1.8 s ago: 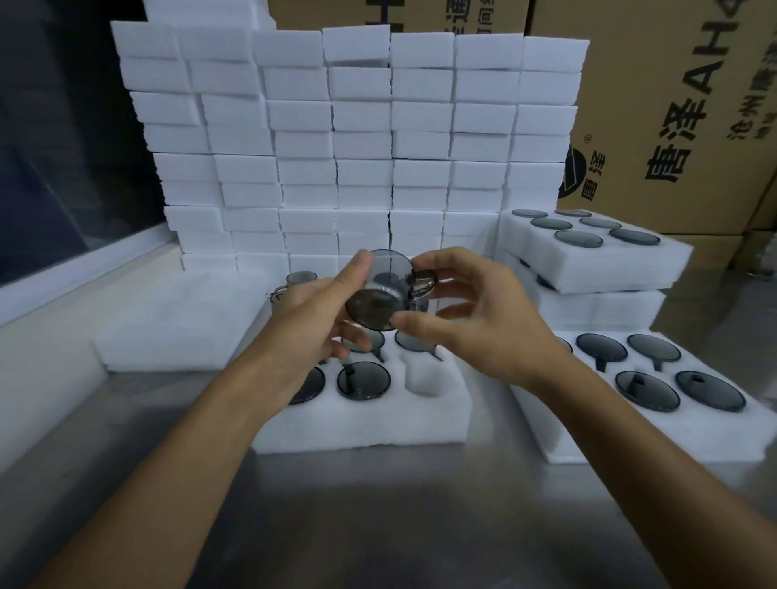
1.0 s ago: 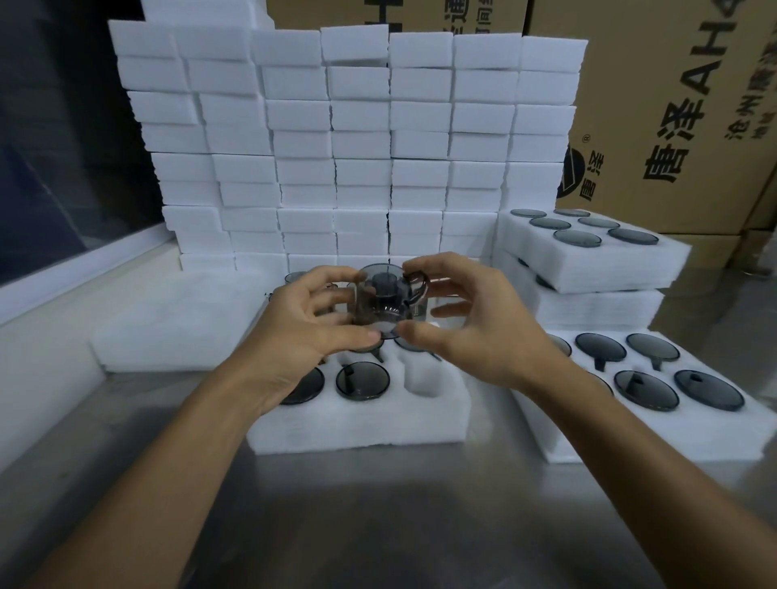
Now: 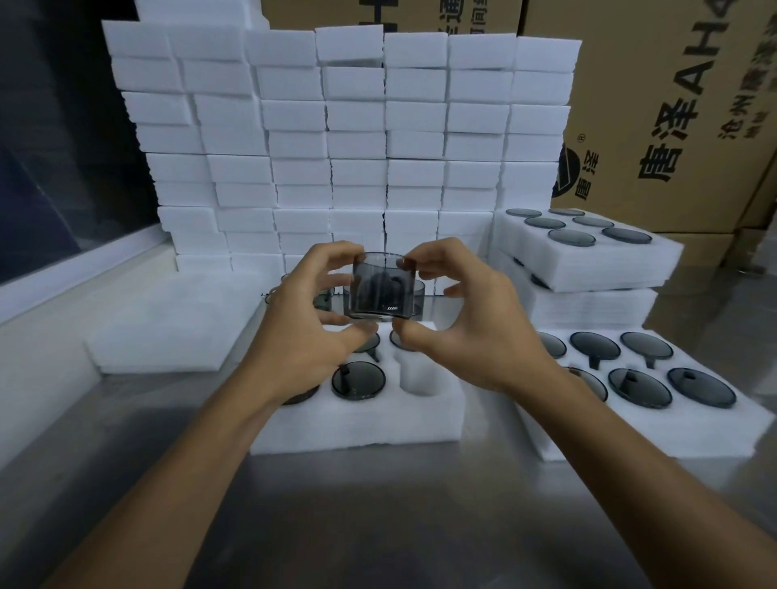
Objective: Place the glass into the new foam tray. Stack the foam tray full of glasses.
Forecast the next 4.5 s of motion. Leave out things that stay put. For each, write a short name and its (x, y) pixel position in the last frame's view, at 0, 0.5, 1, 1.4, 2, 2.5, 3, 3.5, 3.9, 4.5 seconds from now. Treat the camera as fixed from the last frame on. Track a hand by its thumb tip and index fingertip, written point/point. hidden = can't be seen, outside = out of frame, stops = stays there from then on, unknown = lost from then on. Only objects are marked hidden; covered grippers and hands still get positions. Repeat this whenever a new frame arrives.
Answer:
smoky glass cup: (382, 287) (395, 294) (411, 307) (415, 327) (422, 355) (424, 365) (425, 367) (423, 373) stops
left hand: (379, 324)/(367, 250) (387, 330)/(381, 267) (407, 327)/(386, 270) (400, 337)/(394, 297) (420, 369)/(416, 320) (425, 391)/(420, 340) (420, 392)/(419, 344) (420, 390)/(420, 360) (424, 386)/(417, 368) (305, 352)/(282, 367)
right hand: (391, 328)/(403, 264) (389, 333)/(394, 247) (397, 343)/(411, 285) (425, 329)/(425, 299) (413, 365)/(425, 336) (420, 364)/(419, 338) (425, 372)/(424, 354) (421, 387)/(422, 360) (423, 387)/(423, 366) (420, 381)/(423, 371)

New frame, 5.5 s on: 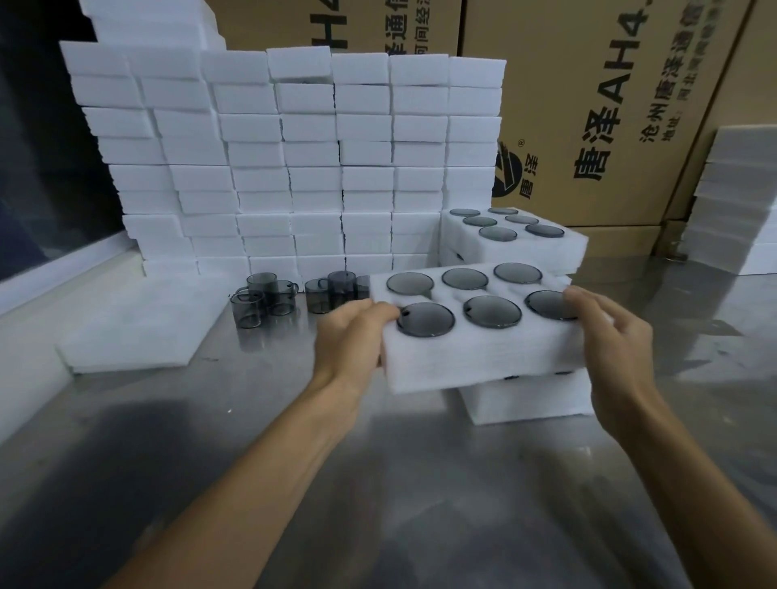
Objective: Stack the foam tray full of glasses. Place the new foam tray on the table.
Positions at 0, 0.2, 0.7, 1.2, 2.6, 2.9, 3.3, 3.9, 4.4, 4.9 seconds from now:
smoky glass cup: (551, 305) (593, 310) (609, 314) (611, 319) (621, 318) stops
white six-slot foam tray: (482, 325) (525, 331) (544, 334) (546, 334) (559, 330) stops
white six-slot foam tray: (146, 322) (146, 322) (146, 322) (146, 322) (146, 322) (146, 322) (145, 321) (125, 293) (257, 283) (326, 291)
left hand: (395, 309)/(401, 319) (452, 319)/(453, 330) (505, 338)/(494, 319) (501, 398)/(453, 322) (249, 381)/(243, 363) (218, 373)/(197, 335) (200, 368)/(168, 331) (173, 356)/(149, 353) (220, 309)/(205, 299) (261, 319)/(259, 309)
right hand: (568, 289)/(555, 288) (612, 297)/(598, 295) (626, 307)/(623, 296) (643, 315)/(626, 320) (414, 371)/(408, 368) (375, 393)/(372, 394) (391, 359)/(390, 369) (396, 355)/(396, 365) (388, 336)/(387, 341) (406, 263)/(410, 270)

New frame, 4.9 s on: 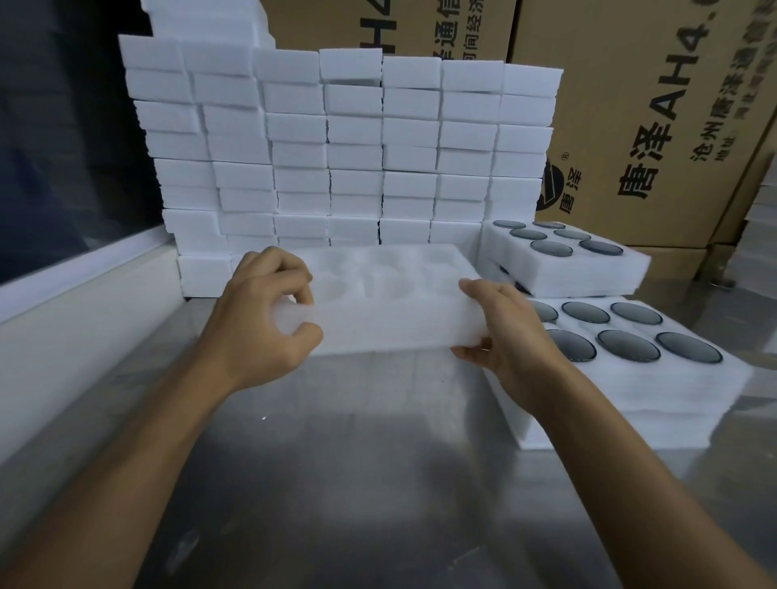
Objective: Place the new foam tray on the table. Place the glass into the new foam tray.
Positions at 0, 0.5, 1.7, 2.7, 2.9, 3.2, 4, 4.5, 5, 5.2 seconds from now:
white six-slot foam tray: (379, 299) (368, 332) (366, 385) (368, 394) stops
smoky glass cup: (281, 312) (281, 312) (281, 312) (281, 312) (281, 312) (280, 310) (270, 294) (347, 265) (325, 290) (326, 298)
left hand: (311, 324)/(308, 314) (285, 319)/(302, 300) (284, 363)/(292, 325) (249, 344)/(259, 336) (242, 345)/(253, 335) (242, 345)/(252, 334) (243, 345)/(255, 335) (258, 324)/(262, 311) (349, 318)/(322, 268) (337, 324)/(326, 272)
right hand: (462, 274)/(463, 281) (444, 310)/(443, 291) (434, 360)/(429, 364) (300, 301)/(309, 285) (275, 300)/(287, 288) (296, 307)/(291, 308) (281, 289)/(278, 295) (361, 269)/(357, 274) (332, 318)/(330, 298) (342, 324)/(347, 252)

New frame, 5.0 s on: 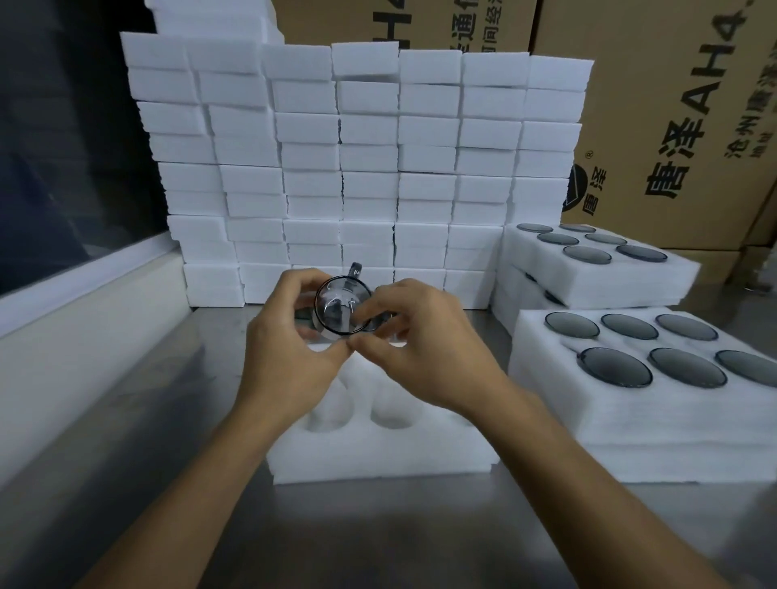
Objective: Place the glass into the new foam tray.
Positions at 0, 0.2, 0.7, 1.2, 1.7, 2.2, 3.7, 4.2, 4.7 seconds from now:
smoky glass cup: (342, 305) (343, 313) (345, 310) (343, 321) (349, 314) (385, 311) (348, 323) (334, 336) (328, 347)
left hand: (369, 336)/(340, 282) (355, 341)/(344, 285) (360, 331)/(339, 288) (332, 300)/(351, 318) (369, 332)/(332, 293) (344, 307)/(348, 302) (335, 335)/(335, 303) (345, 352)/(326, 313) (348, 360)/(313, 327)
right hand: (351, 337)/(348, 315) (362, 343)/(367, 262) (360, 336)/(365, 280) (359, 331)/(365, 293) (349, 317)/(363, 298) (400, 294)/(376, 312) (361, 324)/(369, 301) (356, 338)/(347, 329) (344, 351)/(342, 335)

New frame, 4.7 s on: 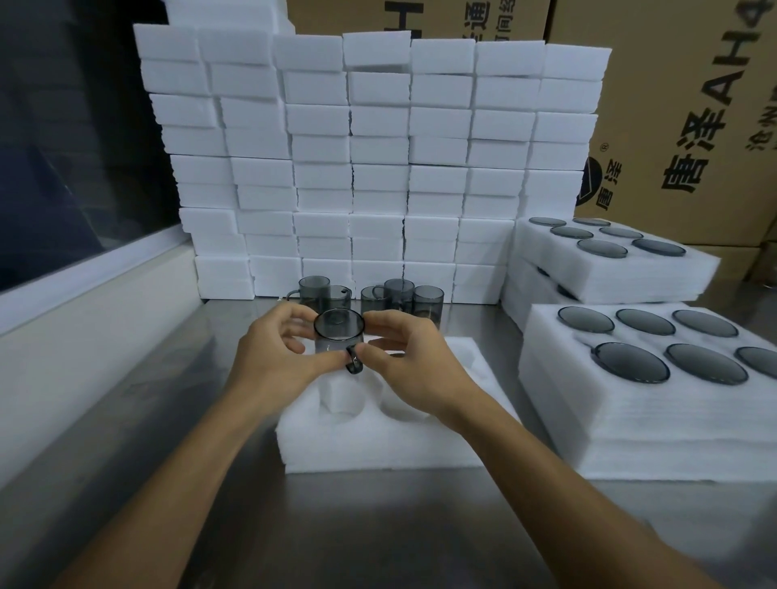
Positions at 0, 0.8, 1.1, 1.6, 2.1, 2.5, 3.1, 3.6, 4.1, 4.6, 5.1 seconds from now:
smoky glass cup: (339, 339) (341, 350) stops
smoky glass cup: (374, 299) (374, 299) (374, 299) (374, 299) (369, 306) (370, 300) (349, 308) (354, 302) (364, 309) (376, 301) (405, 314)
left hand: (358, 352)/(324, 319) (340, 358)/(333, 334) (340, 361)/(337, 345) (340, 359)/(335, 341) (339, 359)/(334, 338) (339, 358)/(334, 336) (360, 344)/(343, 282) (374, 324)/(351, 286) (361, 289)/(369, 308) (395, 323)/(358, 288) (409, 333)/(386, 297)
right hand: (354, 344)/(352, 327) (359, 360)/(344, 353) (354, 362)/(349, 352) (356, 331)/(365, 314) (387, 311)/(382, 310) (385, 306)/(382, 312) (360, 335)/(350, 328) (377, 333)/(388, 269) (395, 310)/(396, 269) (373, 303)/(394, 280) (396, 304)/(423, 289)

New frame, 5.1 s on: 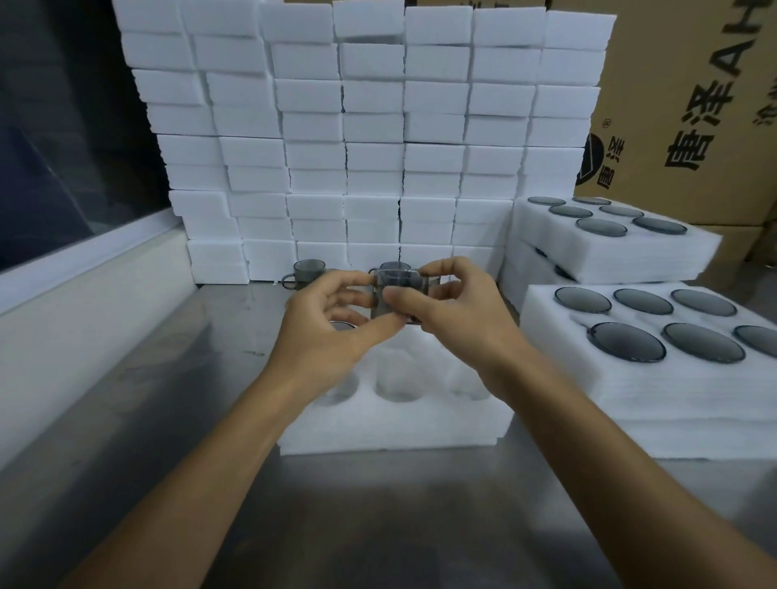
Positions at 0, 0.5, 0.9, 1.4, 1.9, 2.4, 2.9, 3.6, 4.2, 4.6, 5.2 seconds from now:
white six-slot foam tray: (391, 386) (391, 386) (391, 386) (391, 386) (391, 386) (391, 386) (391, 386) (342, 380) stops
smoky glass cup: (398, 295) (392, 298) (385, 304) (392, 312) (396, 319) (394, 329) (392, 331) (345, 330) stops
left hand: (402, 315)/(379, 278) (367, 314)/(366, 284) (402, 326)/(378, 286) (388, 323)/(390, 286) (382, 329)/(385, 294) (385, 339)/(385, 303) (396, 329)/(389, 322) (341, 331)/(338, 312) (347, 326)/(344, 312) (294, 296)/(290, 296) (297, 304)/(290, 301)
right hand: (388, 285)/(417, 269) (397, 281)/(399, 286) (389, 285)/(403, 272) (415, 297)/(413, 291) (406, 305)/(414, 291) (402, 321)/(409, 303) (394, 333)/(400, 324) (355, 337)/(360, 310) (456, 329)/(454, 323) (430, 298)/(457, 289) (408, 291)/(439, 275)

